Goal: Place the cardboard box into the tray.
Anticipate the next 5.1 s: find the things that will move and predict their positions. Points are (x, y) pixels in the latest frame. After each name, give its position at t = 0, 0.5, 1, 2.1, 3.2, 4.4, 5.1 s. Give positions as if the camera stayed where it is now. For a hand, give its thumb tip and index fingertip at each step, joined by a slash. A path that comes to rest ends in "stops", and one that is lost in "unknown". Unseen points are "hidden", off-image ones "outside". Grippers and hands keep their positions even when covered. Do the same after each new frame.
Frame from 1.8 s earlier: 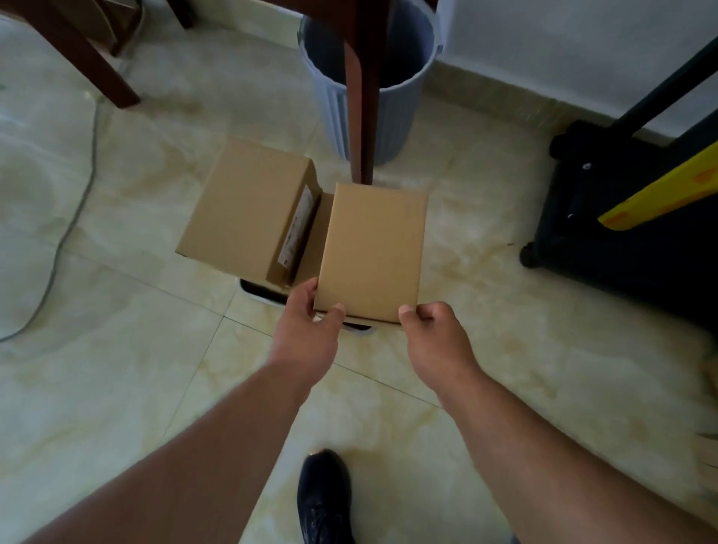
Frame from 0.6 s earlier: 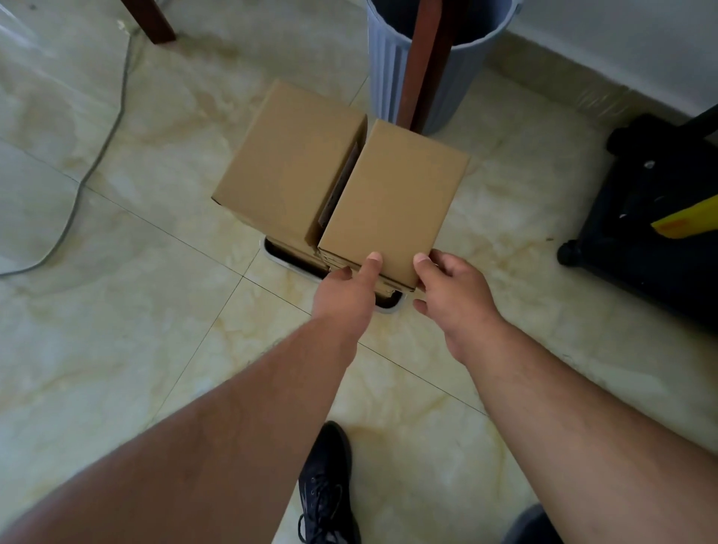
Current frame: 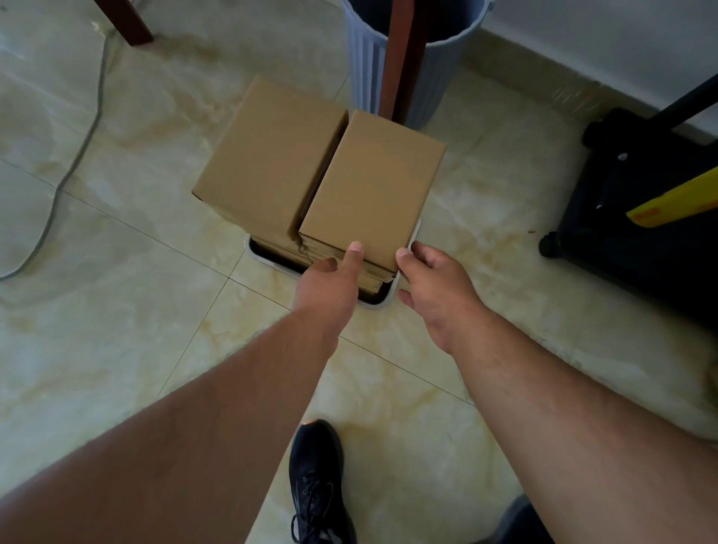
small cardboard box with side label: (372, 193) (349, 191) stops
cardboard box with slanted shipping label: hidden outside outside outside outside (640, 385) (664, 306)
left hand: (356, 238)/(351, 269) (426, 345)/(400, 323) (536, 392)/(504, 366) outside/(704, 534) outside (584, 419)/(602, 381) (585, 352)/(624, 300)
right hand: (400, 253)/(395, 251) (465, 321)/(470, 315) (603, 407)/(591, 403) outside outside (697, 443)/(675, 430) outside

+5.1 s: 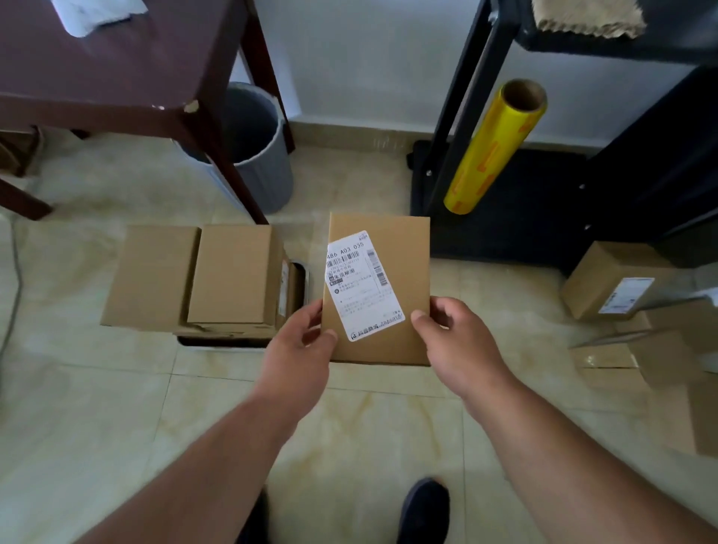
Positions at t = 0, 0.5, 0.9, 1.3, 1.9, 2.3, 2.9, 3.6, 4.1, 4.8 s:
cardboard box with slanted shipping label: (377, 288) (228, 263) (134, 254) (96, 244) (105, 250) (120, 257) stops
left hand: (329, 332)/(336, 297) (171, 307)/(174, 274) (73, 297)/(80, 268) (30, 282)/(46, 254) (37, 286)/(55, 258) (53, 291)/(66, 263) (89, 356)/(88, 347) (340, 355)/(334, 335) (547, 399)/(523, 368) (601, 405)/(576, 379)
right hand: (419, 306)/(417, 298) (267, 280)/(272, 271) (169, 267)/(180, 267) (135, 263)/(134, 269) (135, 273)/(135, 278) (148, 284)/(152, 274) (192, 307)/(205, 295) (394, 361)/(402, 353) (591, 426)/(581, 415) (656, 441)/(646, 437)

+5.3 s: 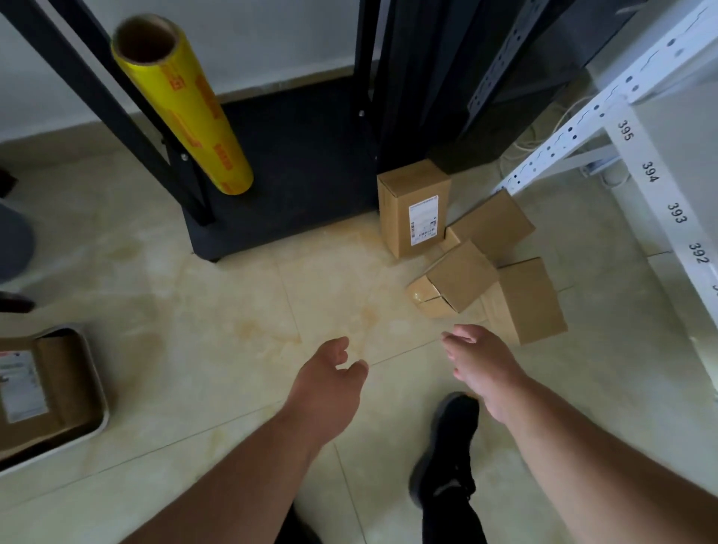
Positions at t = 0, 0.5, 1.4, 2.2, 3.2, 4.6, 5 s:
taped cardboard box with straight shipping label: (453, 280) (453, 280) (433, 297) (274, 323) (88, 388) outside outside
left hand: (360, 355)/(346, 330) (449, 299)/(426, 292) (414, 284)/(419, 304) (227, 365)/(235, 357) (25, 477)/(23, 464) outside outside
right hand: (441, 333)/(450, 329) (505, 273)/(508, 269) (476, 263)/(472, 295) (297, 332)/(308, 353) (124, 407)/(142, 408) outside outside

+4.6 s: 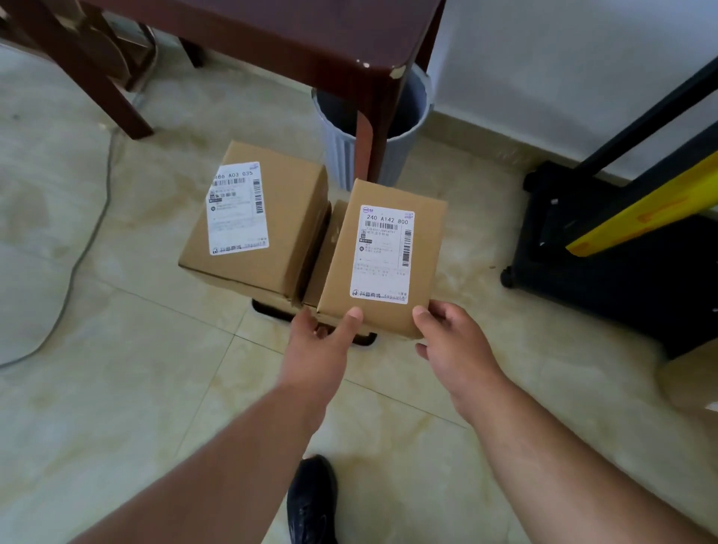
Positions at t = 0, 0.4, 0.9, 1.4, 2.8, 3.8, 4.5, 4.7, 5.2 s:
taped cardboard box with straight shipping label: (384, 258) (373, 249) (364, 245) (347, 246) stops
tall cardboard box with label: (693, 381) (693, 381) (693, 381) (693, 381) (693, 381) (693, 381) (700, 371) (703, 378) (674, 377)
left hand: (353, 310)/(331, 306) (347, 292)/(329, 301) (330, 286)/(317, 295) (382, 350)/(348, 340) outside outside outside outside outside
right hand: (418, 306)/(417, 300) (403, 292)/(399, 289) (389, 290)/(389, 286) (436, 319)/(431, 330) outside outside outside outside outside

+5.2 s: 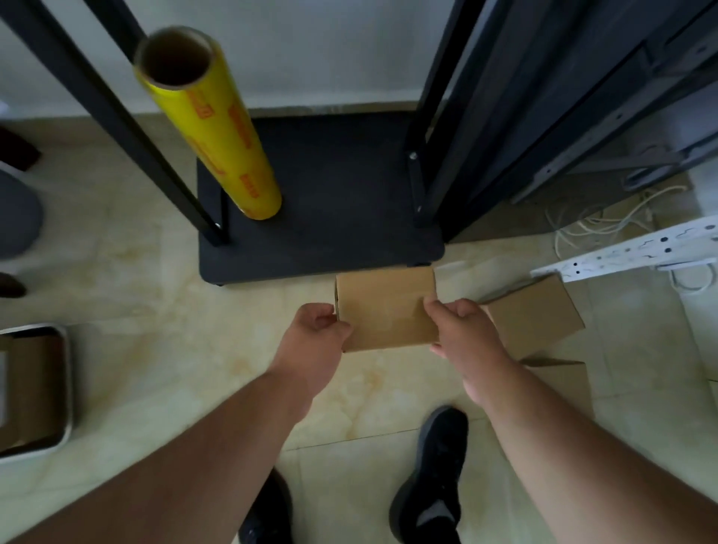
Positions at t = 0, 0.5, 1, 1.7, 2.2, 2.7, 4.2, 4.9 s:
tall cardboard box with label: (386, 307) (301, 346) (248, 364) (13, 481) outside outside outside outside
left hand: (345, 323)/(337, 311) (214, 353)/(225, 370) (119, 447)/(151, 420) outside unknown
right hand: (426, 291)/(427, 313) (330, 342)/(328, 369) (257, 415)/(253, 429) outside unknown

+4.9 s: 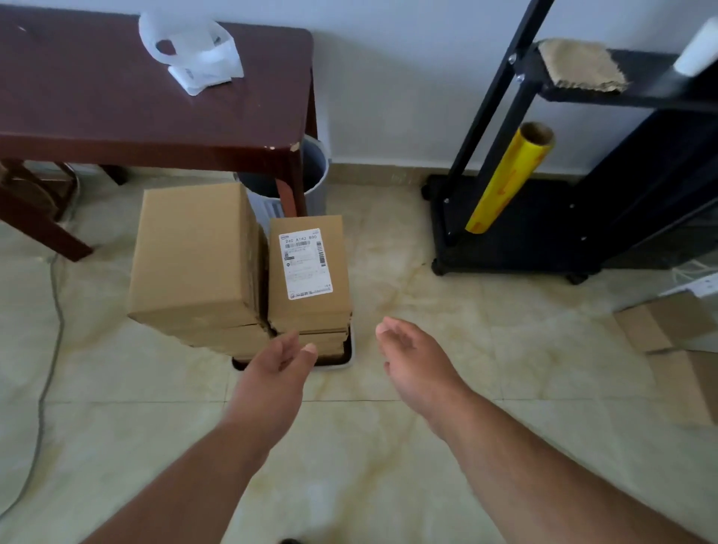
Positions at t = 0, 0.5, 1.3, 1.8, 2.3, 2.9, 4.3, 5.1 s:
plain brown cardboard box: (688, 386) (688, 386) (688, 386) (688, 386) (688, 386) (688, 386) (673, 389) (580, 321)
left hand: (309, 343)/(295, 329) (529, 337)/(492, 314) outside outside outside/(717, 312) outside outside/(702, 391) (602, 336)/(605, 312)
right hand: (381, 322)/(383, 312) (582, 350)/(565, 337) outside outside outside outside outside (646, 330)/(644, 326)

